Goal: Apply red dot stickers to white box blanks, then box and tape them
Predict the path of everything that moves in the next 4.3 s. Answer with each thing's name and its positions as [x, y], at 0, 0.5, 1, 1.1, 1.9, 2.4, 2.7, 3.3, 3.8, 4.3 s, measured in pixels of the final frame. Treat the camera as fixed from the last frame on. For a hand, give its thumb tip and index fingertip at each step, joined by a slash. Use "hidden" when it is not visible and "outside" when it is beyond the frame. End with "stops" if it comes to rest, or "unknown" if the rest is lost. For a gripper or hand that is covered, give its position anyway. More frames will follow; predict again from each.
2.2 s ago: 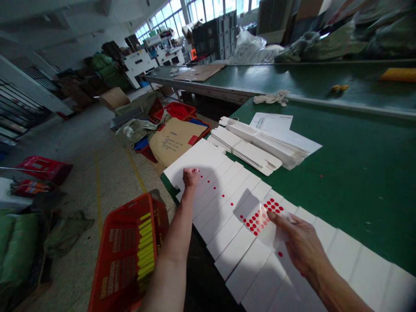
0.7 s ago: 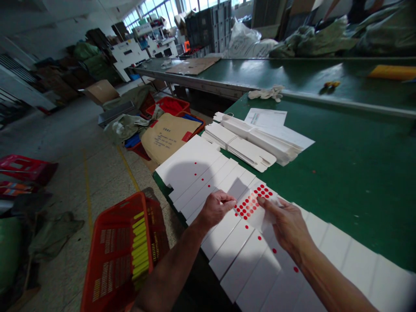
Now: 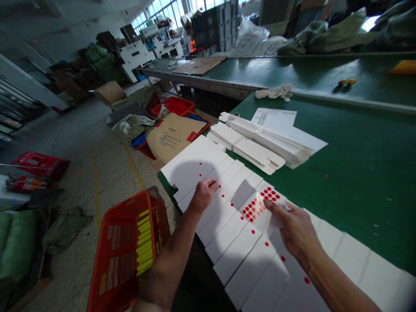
sheet of red dot stickers: [263, 207] [259, 210] [261, 208] [263, 208] [279, 235] [286, 254] [288, 262] [283, 256] [288, 257] [283, 253]
left hand: [218, 182]/[219, 186] [192, 159]/[193, 161] [193, 159]/[188, 157] [200, 161]/[197, 161] [269, 227]/[269, 209] [284, 245]/[276, 223] [287, 247]/[286, 235] [284, 246]/[280, 240] [292, 247]/[292, 241] [281, 222]/[281, 217]
right hand: [263, 203]/[266, 199] [260, 206]/[263, 201] [262, 204]/[265, 200] [264, 202]/[266, 198] [294, 219]/[285, 205] [296, 234]/[297, 242] [296, 239]/[294, 245] [292, 241]/[287, 245] [293, 237]/[288, 243] [292, 239]/[288, 248]

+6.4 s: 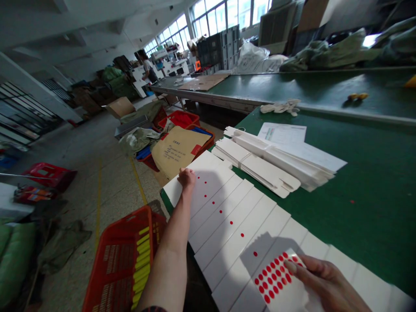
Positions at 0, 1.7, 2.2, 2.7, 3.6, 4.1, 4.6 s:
sheet of red dot stickers: [281, 282] hidden hidden outside hidden hidden hidden
left hand: [192, 172]/[193, 173] [188, 171]/[189, 173] [188, 168]/[185, 167] [220, 196]/[211, 186] unknown

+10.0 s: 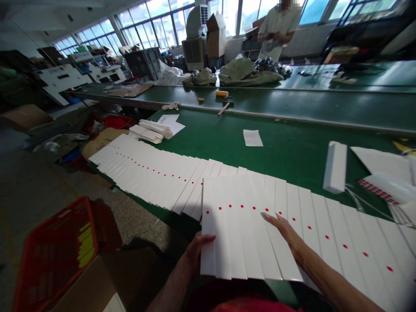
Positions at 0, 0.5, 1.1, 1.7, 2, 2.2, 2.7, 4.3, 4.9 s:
bunch of six long white boxes: [242, 227] [237, 233] outside outside outside outside outside outside outside
left hand: [214, 237]/[216, 233] [208, 248]/[214, 242] outside outside outside outside outside unknown

